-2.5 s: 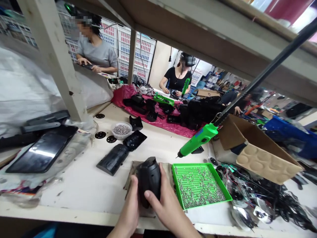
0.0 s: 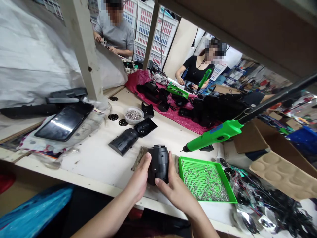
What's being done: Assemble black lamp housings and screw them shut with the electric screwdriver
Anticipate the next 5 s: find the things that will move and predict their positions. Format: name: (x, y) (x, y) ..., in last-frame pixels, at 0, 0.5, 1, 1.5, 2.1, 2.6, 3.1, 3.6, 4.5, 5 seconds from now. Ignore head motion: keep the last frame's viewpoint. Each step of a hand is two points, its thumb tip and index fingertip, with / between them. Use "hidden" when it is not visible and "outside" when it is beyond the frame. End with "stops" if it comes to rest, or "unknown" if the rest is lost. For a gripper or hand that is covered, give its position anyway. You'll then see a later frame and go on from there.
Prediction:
black lamp housing body with cord: (157, 167) (157, 166) (157, 170) (153, 161) (148, 158) (164, 165) (167, 172) (165, 174) (162, 175) (161, 179)
black curved housing cover: (160, 165) (160, 165) (160, 169) (153, 158) (149, 157) (167, 163) (169, 175) (167, 178) (166, 178) (164, 182)
right hand: (157, 180)/(171, 153) (153, 185)/(172, 152) (155, 189)/(172, 158) (155, 186)/(167, 157) (165, 177)/(168, 166) (171, 181)/(165, 165) (185, 169)/(181, 149) (175, 165)/(165, 152) (173, 145)/(157, 151) (174, 163)/(168, 160)

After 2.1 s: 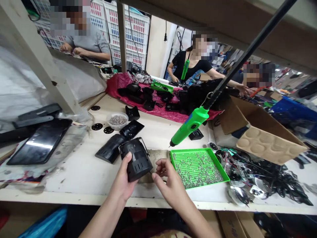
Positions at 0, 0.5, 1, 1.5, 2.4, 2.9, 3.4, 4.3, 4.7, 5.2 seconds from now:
black lamp housing body with cord: (135, 160) (150, 163) (152, 169) (150, 171) (149, 173) (149, 177) (153, 178) (140, 158) (141, 162) (140, 162)
black curved housing cover: (136, 159) (150, 161) (154, 171) (152, 174) (153, 175) (151, 180) (154, 181) (143, 155) (149, 154) (154, 151)
left hand: (131, 154)/(135, 152) (145, 160)/(148, 155) (155, 185)/(147, 156) (154, 187)/(146, 156) (153, 186)/(146, 163) (154, 187)/(144, 164) (153, 193)/(147, 164) (131, 155)/(137, 149) (127, 155)/(141, 152) (125, 157)/(140, 154)
right hand: (153, 174)/(155, 164) (155, 177)/(152, 162) (167, 162)/(164, 144) (155, 161)/(149, 150) (154, 143)/(142, 151) (156, 160)/(153, 157) (161, 188)/(149, 156) (140, 167)/(153, 141) (147, 162)/(151, 145) (154, 157)/(154, 146)

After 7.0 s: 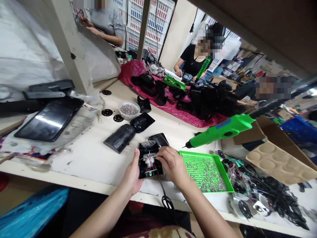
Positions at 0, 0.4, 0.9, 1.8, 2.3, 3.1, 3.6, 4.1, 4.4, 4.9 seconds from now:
left hand: (139, 148)/(148, 150) (136, 150)/(147, 149) (135, 151)/(146, 148) (132, 153)/(144, 149) (134, 151)/(144, 149) (133, 152)/(144, 147) (132, 153)/(145, 149) (138, 152)/(147, 149) (137, 152)/(146, 150) (130, 153)/(142, 148)
right hand: (157, 156)/(154, 158) (160, 156)/(157, 156) (167, 158)/(162, 156) (158, 176)/(160, 167) (162, 174)/(157, 173) (161, 158)/(167, 141) (163, 158)/(171, 141) (156, 147)/(154, 144) (158, 145)/(156, 143) (159, 154)/(166, 139)

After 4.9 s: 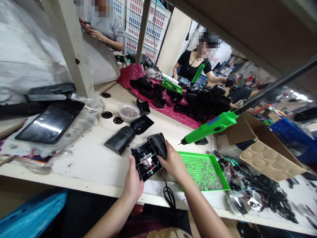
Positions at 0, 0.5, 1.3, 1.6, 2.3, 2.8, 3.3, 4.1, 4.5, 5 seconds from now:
black lamp housing body with cord: (147, 160) (148, 163) (150, 161) (153, 161) (154, 160) (152, 158) (150, 154) (156, 156) (154, 157) (154, 159)
black curved housing cover: (158, 145) (158, 160) (153, 159) (155, 159) (156, 158) (154, 156) (151, 154) (159, 155) (156, 156) (156, 158)
left hand: (131, 154)/(142, 149) (131, 155)/(149, 149) (149, 160)/(144, 148) (159, 167)/(146, 148) (163, 159)/(146, 147) (159, 151)/(152, 145) (152, 149)/(153, 147) (158, 154)/(149, 146) (159, 154)/(149, 147) (162, 155)/(153, 148)
right hand: (159, 155)/(165, 140) (158, 177)/(169, 153) (155, 174)/(162, 150) (158, 174)/(164, 152) (156, 176)/(166, 155) (153, 175)/(164, 149) (165, 166)/(167, 149) (155, 173)/(170, 150) (154, 175)/(168, 151) (153, 178)/(167, 153)

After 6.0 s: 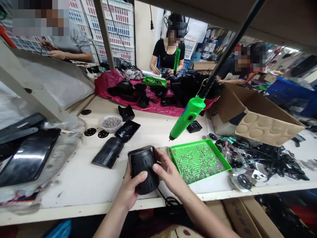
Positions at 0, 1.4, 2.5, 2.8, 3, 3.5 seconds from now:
green electric screwdriver: (188, 117) (188, 131) (208, 150) (210, 149) (203, 149) (220, 175)
left hand: (147, 171)/(141, 157) (141, 172)/(139, 162) (150, 168)/(142, 158) (151, 170)/(142, 160) (152, 172)/(142, 159) (154, 170)/(146, 159)
right hand: (152, 166)/(153, 150) (189, 141)/(176, 127) (207, 168)/(176, 143) (214, 165)/(179, 141) (205, 165)/(176, 142) (210, 204)/(164, 153)

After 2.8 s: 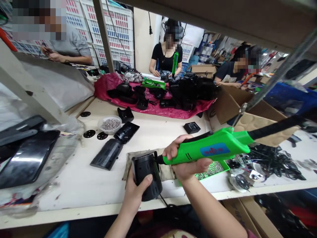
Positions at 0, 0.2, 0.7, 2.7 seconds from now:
black lamp housing body with cord: (147, 176) (147, 174) (148, 175) (146, 168)
black curved housing cover: (148, 175) (148, 173) (149, 173) (147, 165)
green electric screwdriver: (207, 148) (200, 148) (212, 172) (190, 182)
left hand: (150, 171)/(141, 161) (151, 172)/(141, 160) (153, 170)/(145, 159) (151, 165)/(148, 160)
right hand: (210, 163)/(177, 141) (202, 163)/(174, 142) (204, 197)/(162, 151) (197, 220)/(147, 177)

